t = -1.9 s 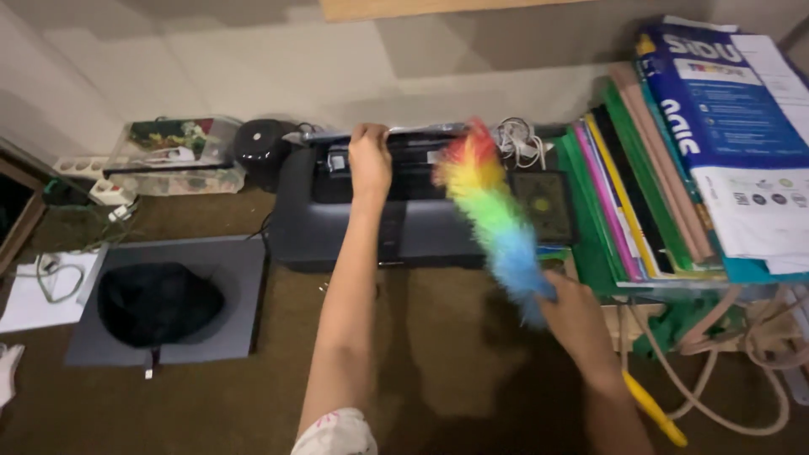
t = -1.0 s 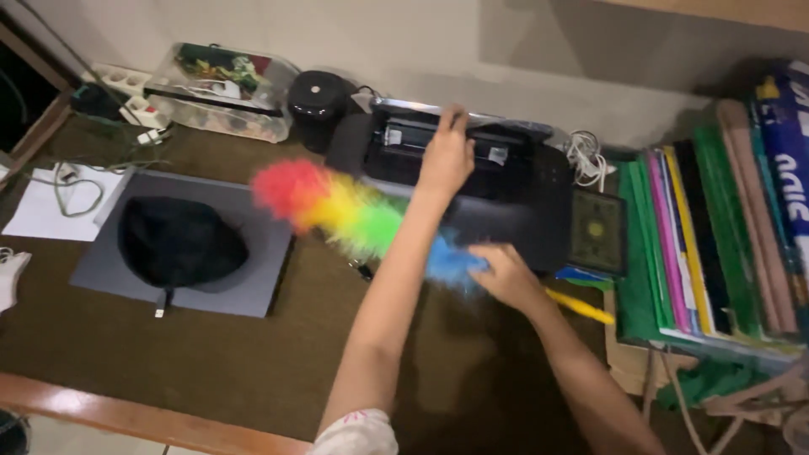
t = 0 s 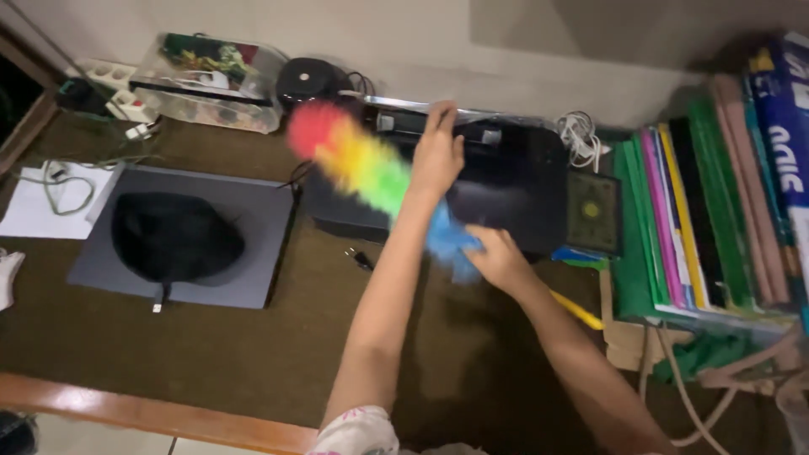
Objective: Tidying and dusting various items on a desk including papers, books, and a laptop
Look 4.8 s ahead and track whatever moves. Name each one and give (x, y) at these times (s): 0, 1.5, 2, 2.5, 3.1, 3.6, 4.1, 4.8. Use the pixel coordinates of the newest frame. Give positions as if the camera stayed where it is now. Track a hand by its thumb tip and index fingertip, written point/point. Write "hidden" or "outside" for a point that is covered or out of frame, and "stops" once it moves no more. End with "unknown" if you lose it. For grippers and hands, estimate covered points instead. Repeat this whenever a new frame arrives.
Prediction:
rainbow feather duster: (394, 190) (487, 200) (325, 226) (523, 189) (513, 185) (351, 209) (439, 212) (283, 236)
plastic-covered printer lid: (453, 112) (423, 140) stops
left hand: (461, 138)/(456, 108) (370, 239)/(364, 218) (290, 254)/(287, 236) (315, 247)/(314, 232) (337, 242)/(316, 216) (335, 244)/(315, 216) (328, 248)/(309, 222) (230, 259)/(214, 239)
right hand: (461, 249)/(460, 225) (493, 288)/(498, 265) (359, 300)/(356, 274) (517, 264)/(536, 253) (495, 264)/(505, 245) (384, 296)/(378, 259) (459, 294)/(463, 270) (320, 304)/(316, 277)

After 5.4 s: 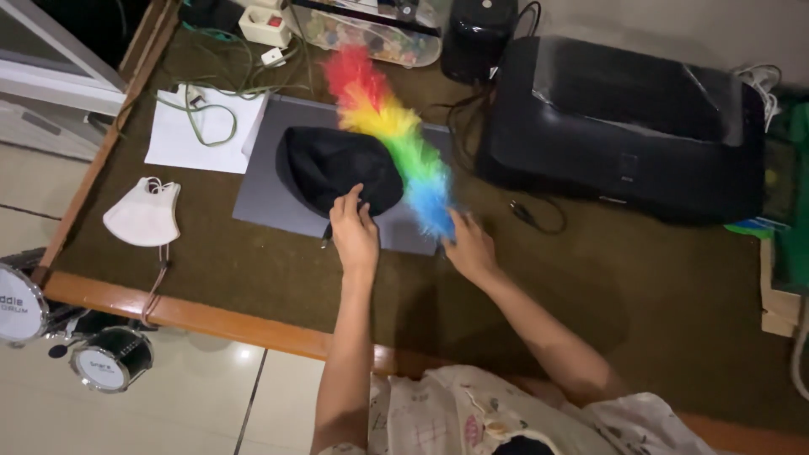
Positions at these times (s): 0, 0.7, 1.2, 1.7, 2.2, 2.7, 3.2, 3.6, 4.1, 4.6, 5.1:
rainbow feather duster: (411, 158) (398, 170) (398, 170) (398, 170) (398, 170) (398, 170) (401, 161) (412, 164) (527, 214) (738, 334) (724, 337)
black cap: (336, 171) (456, 132) (606, 111) (684, 97) (685, 101) (678, 108) stops
left hand: (364, 206)/(361, 187) (471, 190)/(490, 170) (616, 178)/(643, 165) (678, 153)/(706, 141) (668, 158)/(700, 139) (572, 188)/(581, 171) (438, 210)/(441, 196) (410, 203)/(413, 189) (519, 251)/(527, 234) (649, 323)/(661, 313) (637, 309)/(646, 298)
right hand: (444, 240)/(447, 210) (492, 202)/(520, 148) (620, 184)/(646, 173) (687, 165)/(719, 155) (692, 181)/(736, 150) (590, 220)/(591, 210) (451, 245)/(452, 217) (451, 241)/(463, 218) (539, 334)/(553, 309) (676, 420)/(697, 408) (691, 414)/(694, 391)

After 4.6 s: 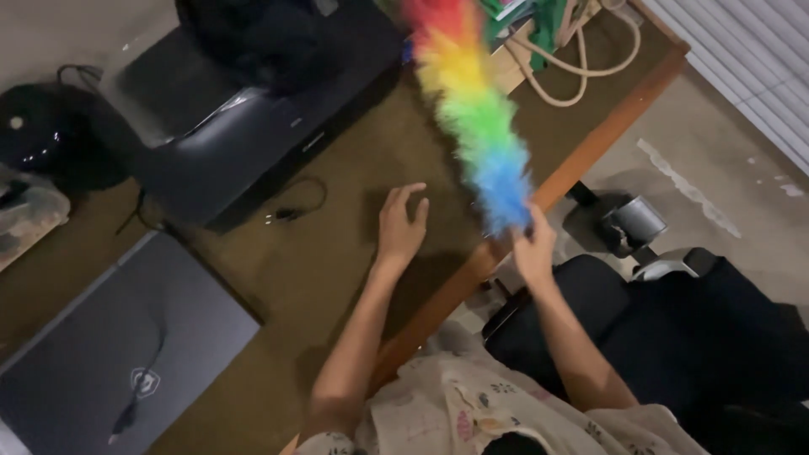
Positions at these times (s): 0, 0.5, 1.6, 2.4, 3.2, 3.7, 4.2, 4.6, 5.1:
rainbow feather duster: (483, 133) (494, 130) (402, 191) (301, 250) (148, 361) (156, 292) (171, 238) (187, 248) (229, 258)
black power cable with plug: (298, 212) (298, 212) (268, 229) (161, 351) (99, 437) (83, 391) (74, 377) (125, 347) (72, 336)
black USB cable: (155, 354) (155, 354) (155, 354) (155, 354) (155, 354) (155, 354) (128, 338) (137, 330) (82, 326)
left hand: (424, 201)/(424, 185) (414, 196)/(412, 181) (310, 245)/(285, 227) (160, 350)/(143, 343) (124, 413)/(112, 405) (109, 404)/(89, 397) (172, 365)/(79, 387) (138, 369)/(115, 376) (96, 348)/(53, 349)
right hand: (516, 225)/(516, 205) (530, 199)/(519, 181) (470, 221)/(461, 204) (389, 248)/(373, 239) (252, 357)/(230, 342) (251, 324)/(240, 294) (267, 288)/(251, 262) (269, 293)/(264, 259) (308, 303)/(304, 277)

